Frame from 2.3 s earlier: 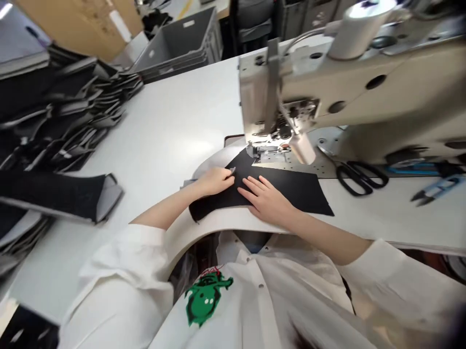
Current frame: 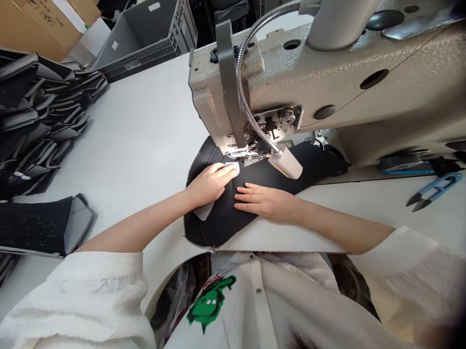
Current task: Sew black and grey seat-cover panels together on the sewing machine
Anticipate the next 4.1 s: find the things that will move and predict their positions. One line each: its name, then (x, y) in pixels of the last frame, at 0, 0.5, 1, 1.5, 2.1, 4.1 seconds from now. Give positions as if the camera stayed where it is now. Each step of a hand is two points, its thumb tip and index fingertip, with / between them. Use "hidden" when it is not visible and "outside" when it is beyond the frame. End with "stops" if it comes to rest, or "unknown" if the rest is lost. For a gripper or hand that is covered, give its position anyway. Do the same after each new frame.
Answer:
left hand: (220, 182)/(237, 171) (219, 182)/(239, 169) (221, 176)/(242, 168) (225, 176)/(241, 166) (226, 172)/(239, 165) (229, 174)/(242, 165)
right hand: (253, 205)/(237, 207) (250, 210)/(236, 207) (253, 207)/(239, 204) (254, 207)/(240, 200) (255, 201)/(242, 197) (223, 210)/(215, 202)

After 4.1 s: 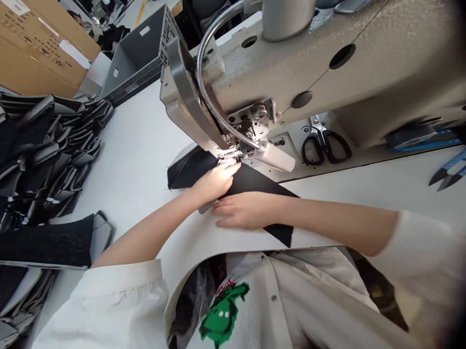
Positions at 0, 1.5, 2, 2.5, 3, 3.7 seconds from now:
large black fabric panel: (237, 186) (210, 154) (197, 127) (197, 125) (193, 126) (200, 121)
small grey and black fabric patch: (217, 186) (231, 172) (221, 161) (222, 147) (219, 146) (224, 157)
left hand: (227, 176)/(239, 164) (226, 179)/(233, 180) (228, 164)/(234, 163) (228, 161)/(234, 162) (225, 163)/(233, 163) (218, 161)/(222, 149)

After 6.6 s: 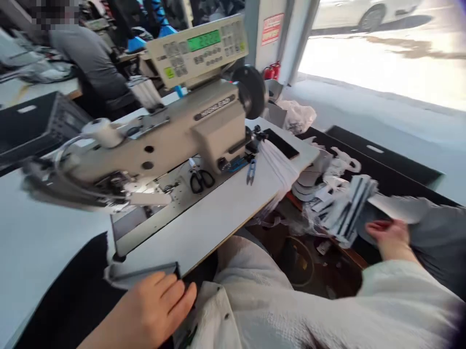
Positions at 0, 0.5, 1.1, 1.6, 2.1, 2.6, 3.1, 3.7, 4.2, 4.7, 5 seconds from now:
large black fabric panel: (76, 296) outside (130, 297) (145, 277) (153, 268) (155, 264) (154, 266) (151, 252) (148, 246) (146, 248) (138, 242)
small grey and black fabric patch: (142, 275) hidden hidden hidden hidden hidden hidden hidden hidden (200, 228) (185, 227)
rounded grey fabric panel: hidden (161, 236) (103, 252) (110, 244) (119, 236) (120, 234) (115, 235) (110, 219) (98, 209) (87, 205) (80, 202)
left hand: (187, 298)/(196, 292) (124, 303)/(142, 274) (94, 242)/(84, 252) (133, 261)/(138, 224) (140, 247)/(146, 216) (144, 239)/(148, 211) (140, 242)/(148, 216) (131, 225)/(150, 211) (131, 216)/(148, 208) (139, 214)/(149, 210) (142, 212)/(148, 209)

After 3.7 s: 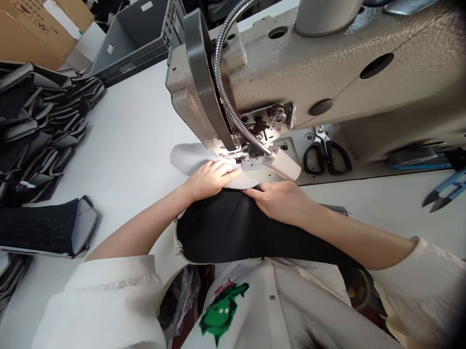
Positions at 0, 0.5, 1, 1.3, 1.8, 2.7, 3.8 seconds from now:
large black fabric panel: (244, 228) (240, 217) (238, 218) (236, 212) (229, 210) (218, 197) (213, 191)
small grey and black fabric patch: hidden hidden (299, 230) (285, 220) (272, 219) (258, 216) (254, 211)
rounded grey fabric panel: (206, 164) (199, 149) (192, 140) (189, 136) hidden hidden (206, 118)
left hand: (220, 178)/(239, 172) (222, 169)/(238, 167) (231, 171)/(239, 170) (235, 171)/(239, 169) (232, 167)/(239, 167) (228, 163)/(236, 166) (209, 153)/(212, 145)
right hand: (257, 195)/(245, 191) (254, 189)/(242, 181) (246, 188)/(237, 183) (265, 195)/(236, 189) (247, 190)/(239, 191) (240, 188)/(234, 183) (244, 185)/(231, 176)

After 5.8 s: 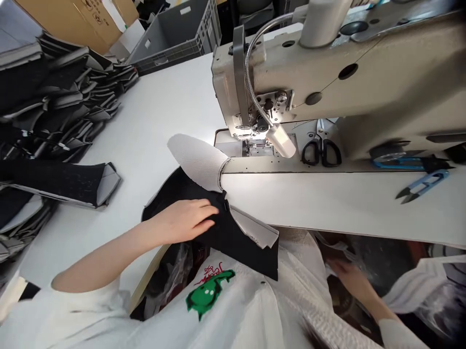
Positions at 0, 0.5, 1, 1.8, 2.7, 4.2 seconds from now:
large black fabric panel: (218, 225) (193, 206) (205, 220) (246, 210) (242, 214) (253, 216)
small grey and black fabric patch: (253, 228) (252, 228) (252, 228) (283, 196) (284, 197) hidden
rounded grey fabric panel: (199, 161) (194, 164) (193, 152) (204, 156) (208, 163) (208, 163)
white strip with blue stripes: hidden (328, 266) (271, 225) (245, 160) (245, 164) hidden
left hand: (213, 219)/(219, 215) (267, 283)/(257, 268) (233, 182)/(229, 182) (222, 207)/(237, 189) (228, 170)/(233, 167) (239, 175)/(238, 161)

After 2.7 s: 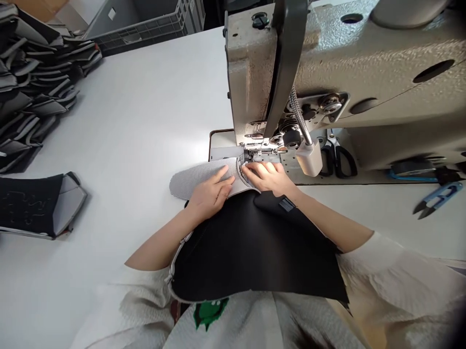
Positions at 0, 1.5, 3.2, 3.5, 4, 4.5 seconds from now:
large black fabric panel: (251, 242) (265, 243) (257, 215) (264, 218) (255, 216) (244, 197)
small grey and black fabric patch: (297, 217) hidden (298, 202) (298, 203) (292, 206) (284, 206)
rounded grey fabric panel: (205, 180) (205, 180) (222, 149) (226, 151) (228, 151) (227, 136)
left hand: (230, 186)/(234, 178) (241, 189)/(238, 171) (238, 177)/(244, 173) (243, 186)/(252, 171) (237, 182)/(250, 176) (234, 160)/(245, 158)
right hand: (252, 183)/(240, 166) (264, 179)/(242, 174) (257, 171)/(249, 163) (259, 161)/(270, 173) (265, 177)/(249, 173) (265, 171)/(250, 164)

